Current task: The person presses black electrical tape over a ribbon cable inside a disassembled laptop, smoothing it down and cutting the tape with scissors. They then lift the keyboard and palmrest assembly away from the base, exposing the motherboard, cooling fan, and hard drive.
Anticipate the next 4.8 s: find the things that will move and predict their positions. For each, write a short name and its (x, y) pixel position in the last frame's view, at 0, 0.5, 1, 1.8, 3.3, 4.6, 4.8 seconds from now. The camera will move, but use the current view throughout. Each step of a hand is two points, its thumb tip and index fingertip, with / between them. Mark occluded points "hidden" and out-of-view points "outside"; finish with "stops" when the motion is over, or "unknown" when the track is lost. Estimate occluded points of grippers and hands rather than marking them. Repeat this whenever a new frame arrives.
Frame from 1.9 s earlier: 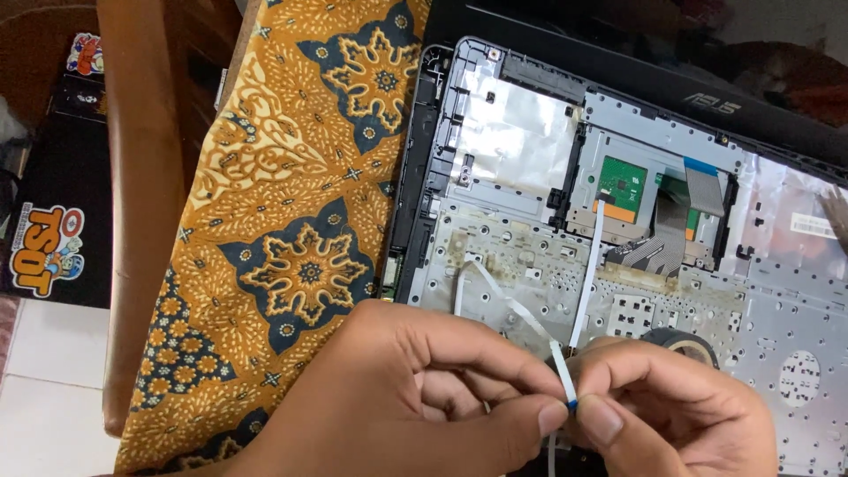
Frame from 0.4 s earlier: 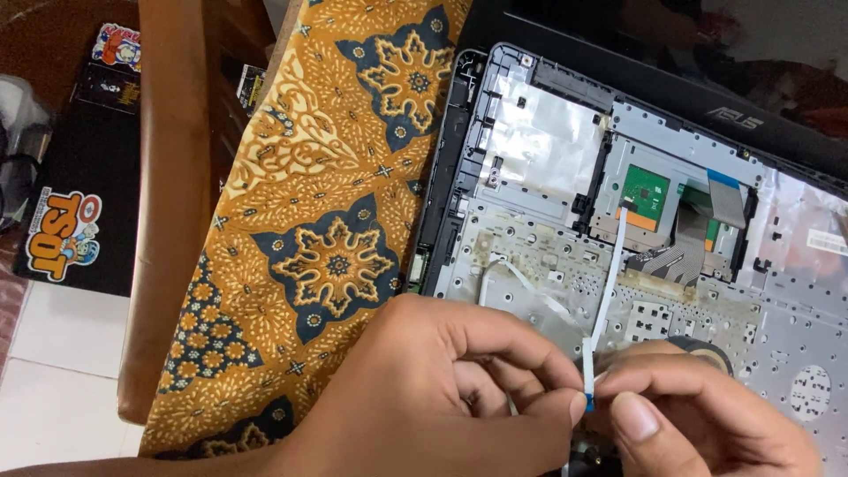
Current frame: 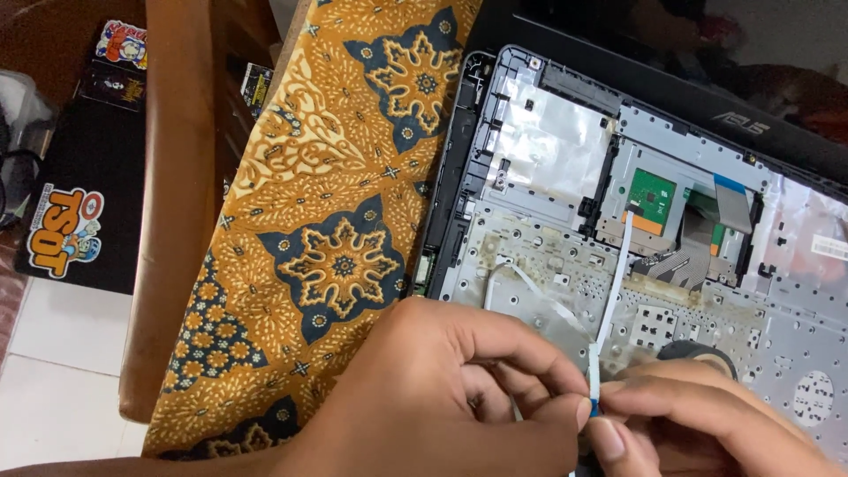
left hand: (585, 420)/(586, 413) (587, 416)/(587, 408) (586, 420)/(590, 415) (585, 414)/(596, 418) (586, 428)/(591, 435) (590, 421)/(603, 434) (593, 424)/(601, 432)
right hand: (599, 420)/(599, 387) (603, 439)/(595, 396) (607, 422)/(604, 405) (598, 412)/(604, 415) (608, 403)/(608, 411) (615, 431)/(610, 423) (612, 436)/(610, 423)

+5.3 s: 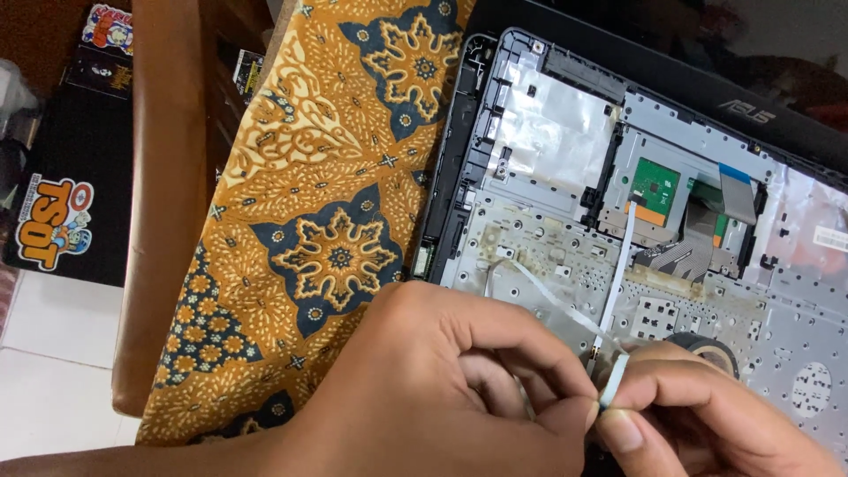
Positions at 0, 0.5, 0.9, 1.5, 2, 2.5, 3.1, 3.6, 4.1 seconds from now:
short white ribbon cable: (546, 293) (540, 296) (540, 287) (547, 286) (540, 277) (538, 279) (542, 274) (543, 276) (546, 285)
left hand: (588, 417)/(594, 418) (581, 416)/(587, 412) (577, 411)/(591, 414) (577, 364)/(592, 387) (604, 356)/(590, 382) (589, 348)/(585, 370) (588, 351)/(596, 372) (592, 356)/(599, 373) (603, 362)/(603, 370)
right hand: (604, 417)/(602, 403) (591, 421)/(602, 407) (600, 401)/(596, 399) (592, 394)/(586, 383) (596, 388)/(580, 371) (572, 397)/(592, 375) (568, 382)/(591, 359) (564, 372)/(586, 366) (580, 363)/(597, 358)

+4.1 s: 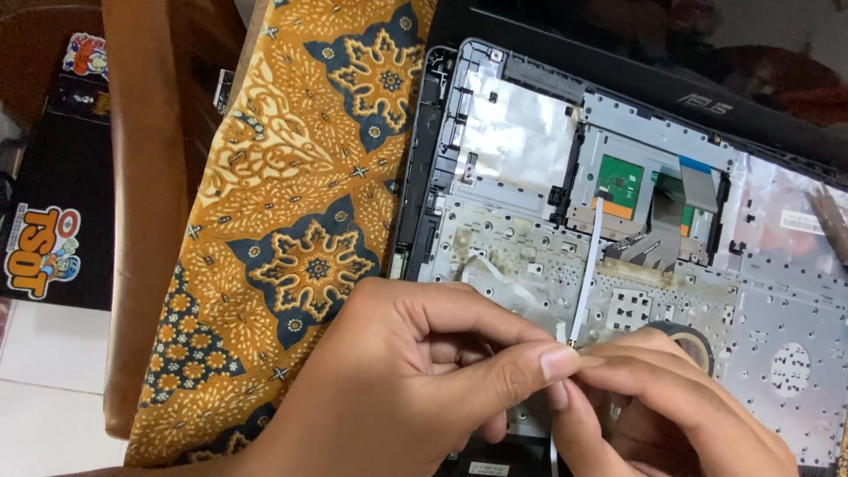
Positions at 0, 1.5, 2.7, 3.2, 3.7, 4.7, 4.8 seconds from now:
left hand: (565, 358)/(570, 367) (564, 374)/(565, 370) (557, 354)/(565, 362) (562, 361)/(559, 370) (555, 364)/(546, 384) (572, 345)/(564, 353) (566, 339)/(560, 355)
right hand: (551, 361)/(567, 355) (564, 378)/(577, 377) (567, 368)/(573, 364) (569, 374)/(569, 381) (529, 404)/(559, 354) (607, 355)/(614, 345) (599, 367)/(608, 351)

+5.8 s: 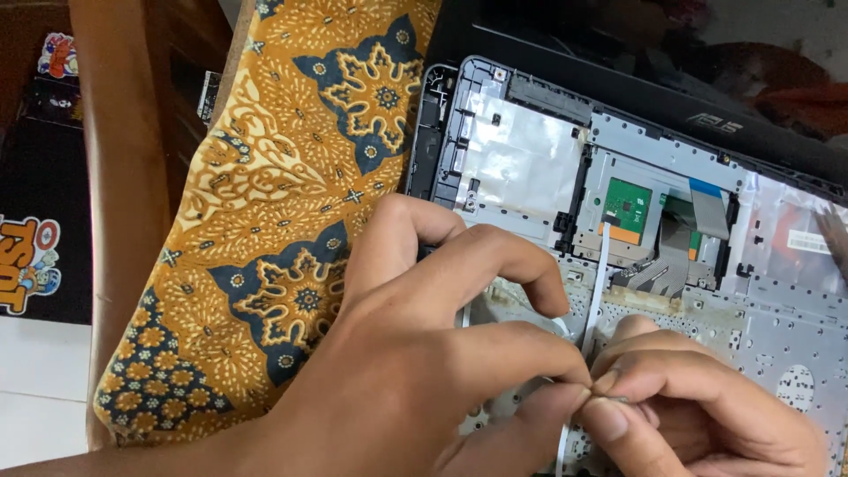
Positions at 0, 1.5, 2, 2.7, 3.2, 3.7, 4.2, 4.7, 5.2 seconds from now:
short white ribbon cable: (466, 318) (465, 407) (468, 315) (491, 345) (487, 340) (509, 310) (519, 312) (509, 312) (506, 325)
roll of black electrical tape: (684, 375) (684, 375) (684, 375) (684, 375) (684, 375) (684, 375) (684, 393) (713, 377) (789, 288)
left hand: (582, 375)/(572, 405) (579, 387)/(575, 407) (569, 383)/(567, 418) (425, 258)/(436, 229) (507, 254)/(488, 212) (524, 235)/(508, 189) (527, 248)/(523, 184) (509, 253)/(512, 224) (523, 263)/(512, 223)
right hand: (590, 392)/(606, 380) (579, 418)/(598, 400) (576, 418)/(594, 412) (654, 416)/(716, 377) outside unknown

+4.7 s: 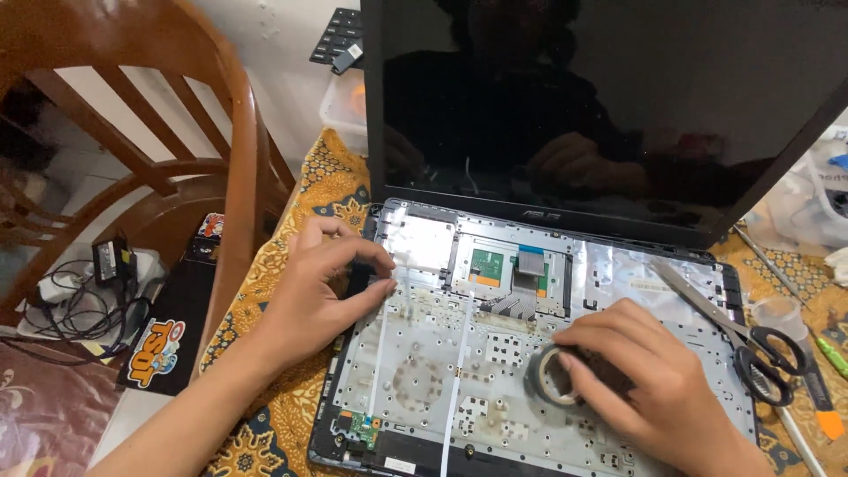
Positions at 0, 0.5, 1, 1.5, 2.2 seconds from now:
roll of black electrical tape: (558, 376) (638, 321) stops
left hand: (394, 288)/(392, 271) (398, 291)/(395, 272) (396, 291)/(402, 257) (397, 290)/(395, 265) (387, 295)/(386, 272)
right hand: (561, 363)/(556, 337) (648, 314)/(650, 292) (640, 318)/(638, 297) (639, 315)/(637, 296) (638, 308)/(634, 294)

